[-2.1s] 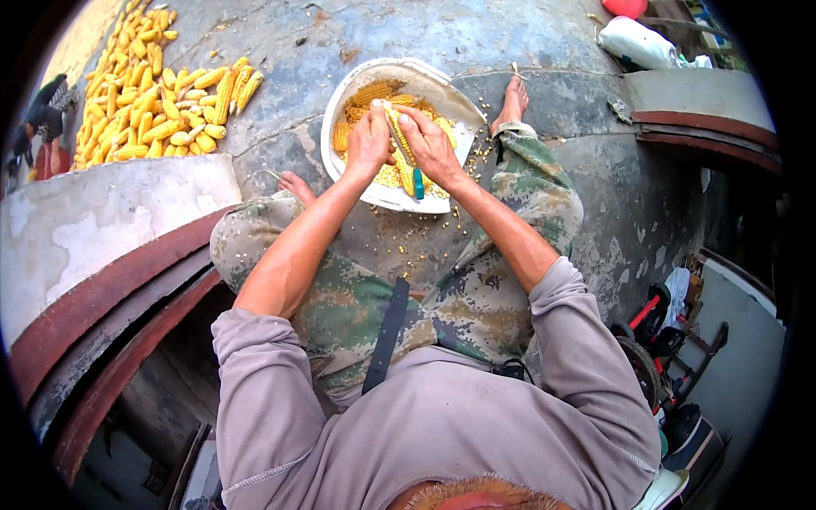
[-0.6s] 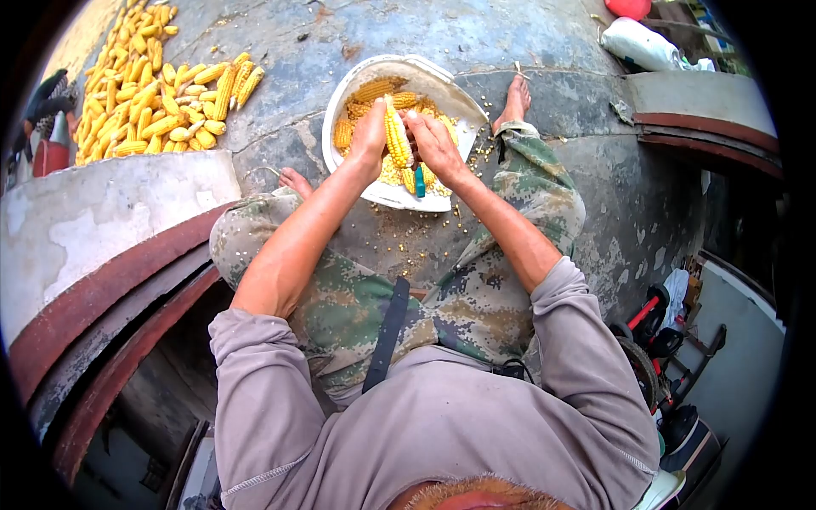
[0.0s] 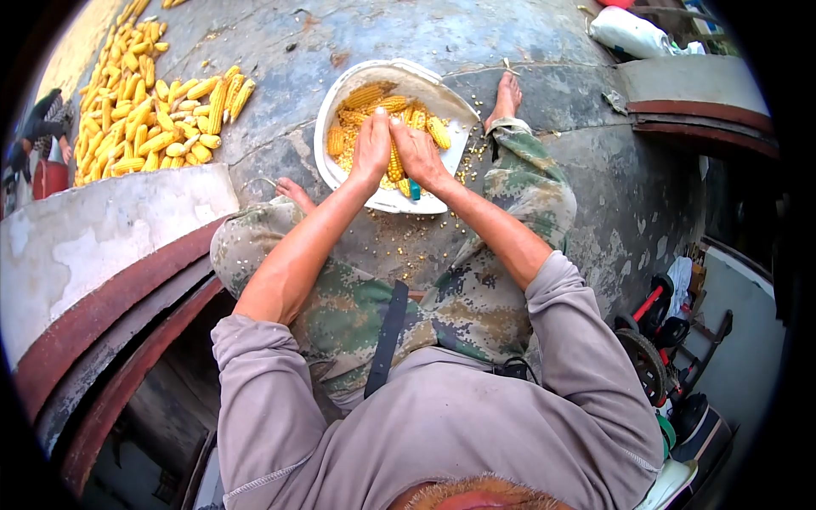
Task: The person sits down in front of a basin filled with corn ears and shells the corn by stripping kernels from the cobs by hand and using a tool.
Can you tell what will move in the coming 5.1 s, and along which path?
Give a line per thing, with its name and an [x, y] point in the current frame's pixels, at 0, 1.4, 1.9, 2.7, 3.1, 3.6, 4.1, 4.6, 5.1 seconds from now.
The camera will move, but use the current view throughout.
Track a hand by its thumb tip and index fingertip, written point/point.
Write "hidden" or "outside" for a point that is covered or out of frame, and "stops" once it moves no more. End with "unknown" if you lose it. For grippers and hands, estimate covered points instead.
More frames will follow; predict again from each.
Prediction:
corn cob: [391, 147] [387, 141] [376, 140] [377, 143] [380, 143] [384, 145] [391, 148] [372, 140] [362, 136]
left hand: [381, 108]/[392, 122] [366, 101]/[390, 121] [347, 106]/[372, 112] [348, 103]/[372, 116] [351, 108]/[376, 121] [361, 102]/[375, 117] [373, 103]/[386, 118] [347, 99]/[371, 111] [331, 102]/[357, 110]
right hand: [395, 121]/[389, 138] [403, 115]/[377, 134] [388, 121]/[374, 154] [388, 121]/[380, 164] [393, 127]/[382, 165] [391, 119]/[383, 145] [401, 114]/[392, 152] [397, 118]/[381, 121] [403, 112]/[393, 133]

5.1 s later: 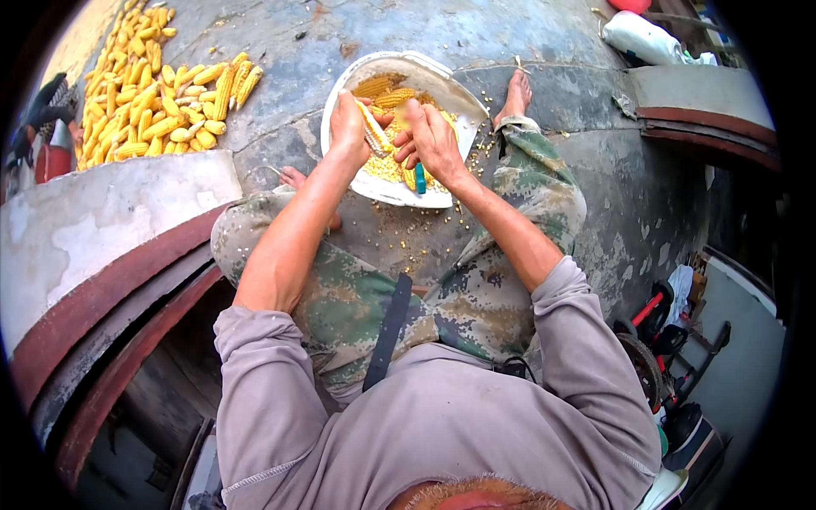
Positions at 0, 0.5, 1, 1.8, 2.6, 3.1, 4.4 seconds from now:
corn cob: [371, 126] [379, 127] [381, 126] [381, 127] [380, 133] [388, 141] [382, 122]
left hand: [341, 91]/[366, 100] [344, 90]/[371, 102] [345, 94]/[370, 98] [355, 93]/[376, 95] [363, 97]/[384, 104] [375, 99]/[389, 112] [360, 82]/[383, 88]
right hand: [414, 104]/[403, 125] [399, 114]/[380, 123] [411, 110]/[381, 135] [394, 123]/[396, 158] [395, 124]/[388, 150] [395, 123]/[398, 150] [407, 111]/[398, 108]

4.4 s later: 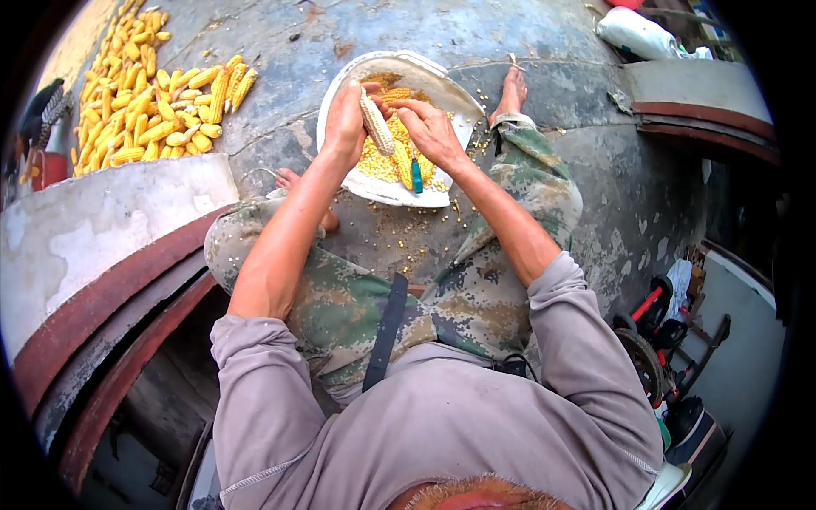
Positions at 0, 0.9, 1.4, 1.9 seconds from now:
corn cob: [376, 122] [393, 103] [417, 102] [426, 170]
left hand: [352, 83]/[376, 87] [369, 87]/[374, 89] [382, 115]/[377, 112] [352, 100]/[355, 98]
right hand: [400, 110]/[391, 108] [392, 123]/[408, 111] [421, 121]/[436, 103] [433, 174]/[438, 165]

